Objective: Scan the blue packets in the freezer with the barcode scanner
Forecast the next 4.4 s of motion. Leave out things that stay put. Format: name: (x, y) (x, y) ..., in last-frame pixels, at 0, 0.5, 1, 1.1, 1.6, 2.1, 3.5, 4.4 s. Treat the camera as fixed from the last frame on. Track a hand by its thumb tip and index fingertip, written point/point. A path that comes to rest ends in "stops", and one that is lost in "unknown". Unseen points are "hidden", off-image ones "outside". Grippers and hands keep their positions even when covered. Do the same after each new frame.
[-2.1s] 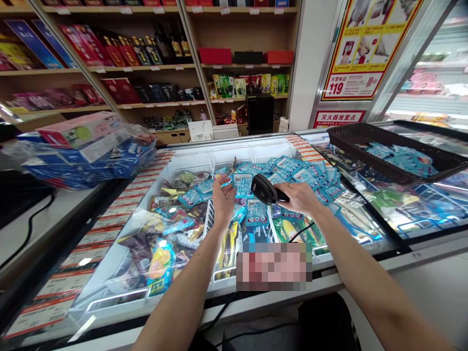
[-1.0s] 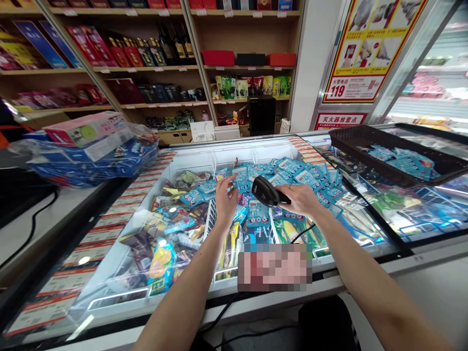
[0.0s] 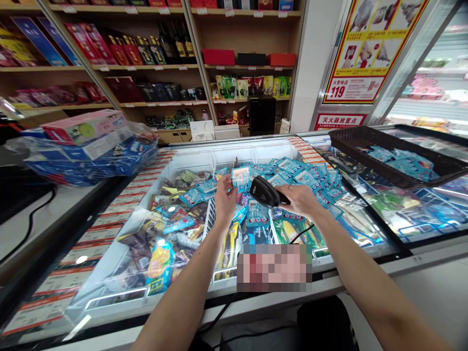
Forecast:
black barcode scanner: (267, 193) (265, 195) (265, 195) (265, 195) (271, 183) (270, 177) (263, 185) (258, 192)
small blue packet: (241, 178) (239, 180) (238, 180) (238, 180) (211, 179) hidden hidden hidden
left hand: (238, 189)/(230, 176) (237, 188)/(233, 179) (236, 188)/(232, 179) (236, 188)/(231, 178) (209, 186)/(204, 174) (238, 190)/(236, 180) unknown
right hand: (278, 202)/(276, 192) (277, 203)/(273, 193) (277, 203)/(273, 193) (277, 203)/(273, 192) (281, 194)/(279, 181) (279, 190)/(278, 175) (273, 192)/(270, 181) (269, 198)/(266, 188)

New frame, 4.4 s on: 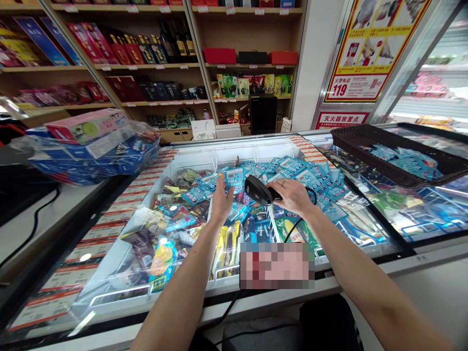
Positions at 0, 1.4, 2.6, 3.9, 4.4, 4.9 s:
black barcode scanner: (260, 190) (260, 191) (266, 186) (267, 183) (264, 187) (263, 189)
small blue packet: hidden hidden hidden (242, 193) (238, 183) (240, 182)
left hand: (234, 188)/(228, 176) (235, 187)/(231, 181) (223, 190)/(221, 183) (249, 198)/(243, 179) (236, 186)/(230, 180) (238, 187)/(232, 180)
right hand: (270, 197)/(268, 187) (270, 198)/(268, 187) (277, 191)/(274, 181) (278, 191)/(276, 181) (276, 193)/(274, 184) (274, 195)/(271, 187)

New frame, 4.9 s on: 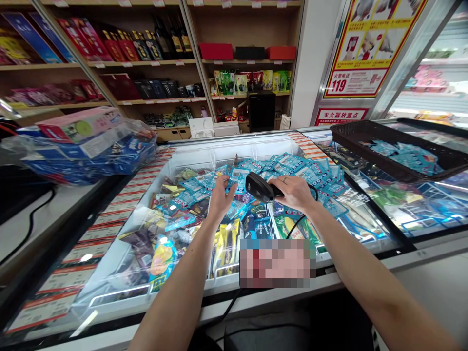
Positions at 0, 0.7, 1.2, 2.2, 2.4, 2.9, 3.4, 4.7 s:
black barcode scanner: (262, 187) (261, 187) (269, 176) (271, 175) (271, 175) (272, 174) (270, 177) (263, 188)
small blue packet: (238, 180) (238, 181) (219, 182) hidden hidden hidden hidden hidden
small blue packet: hidden hidden hidden hidden hidden (248, 170) (242, 174) (236, 174)
left hand: (236, 185)/(230, 178) (237, 186)/(230, 178) (221, 183)/(212, 173) (234, 188)/(237, 180) (237, 187)/(239, 179) (249, 172)/(243, 167) (238, 177)/(235, 173) (233, 179)/(228, 178)
right hand: (273, 193)/(270, 184) (272, 195)/(270, 185) (279, 185)/(278, 174) (280, 184)/(280, 174) (280, 184)/(281, 174) (281, 183)/(280, 174) (279, 185)/(279, 176) (274, 194)/(272, 185)

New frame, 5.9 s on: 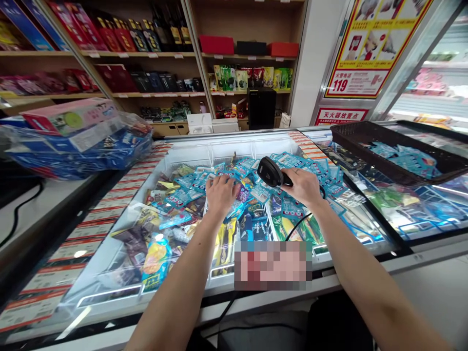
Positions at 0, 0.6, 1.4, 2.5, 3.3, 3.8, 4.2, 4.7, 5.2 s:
black barcode scanner: (272, 174) (273, 173) (271, 176) (264, 185) (264, 187) (262, 188) (262, 188) (264, 184) (266, 182)
small blue packet: hidden hidden (251, 189) (231, 168) (231, 169) (230, 168) (230, 168) (214, 170) hidden
left hand: (239, 185)/(237, 183) (236, 184)/(238, 178) (255, 195)/(250, 184) (228, 176)/(224, 174) (228, 175)/(223, 175) (229, 176)/(224, 175) (228, 175)/(224, 174) (205, 172)/(203, 169) (238, 187)/(241, 181)
right hand: (281, 182)/(281, 171) (282, 183)/(283, 172) (279, 185)/(280, 175) (275, 192)/(273, 183) (274, 193)/(273, 184) (273, 194)/(271, 185) (273, 195)/(270, 185) (276, 191)/(272, 182) (277, 190)/(275, 180)

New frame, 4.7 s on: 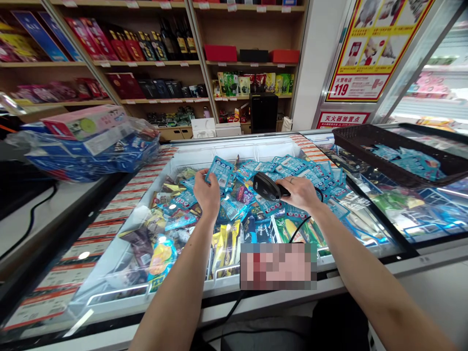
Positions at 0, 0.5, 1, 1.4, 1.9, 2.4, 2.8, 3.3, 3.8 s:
small blue packet: hidden hidden hidden (255, 195) (254, 189) (246, 178) stops
left hand: (212, 174)/(210, 172) (243, 189)/(246, 183) (229, 186)/(237, 181) (263, 200)/(257, 190) (258, 198)/(250, 181) (246, 187)/(238, 176) stops

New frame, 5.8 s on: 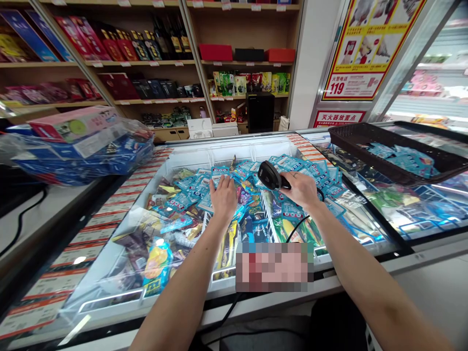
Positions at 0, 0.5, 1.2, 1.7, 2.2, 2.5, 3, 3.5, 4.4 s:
small blue packet: hidden hidden hidden (244, 175) (245, 173) (244, 172) (236, 174) (236, 174) (222, 177)
left hand: (236, 188)/(239, 179) (240, 184)/(242, 178) (250, 177)/(254, 172) (246, 180)/(240, 169) (250, 180)/(237, 167) (236, 175)/(231, 170) (228, 180)/(222, 176) (229, 180)/(223, 176) (213, 179)/(212, 172)

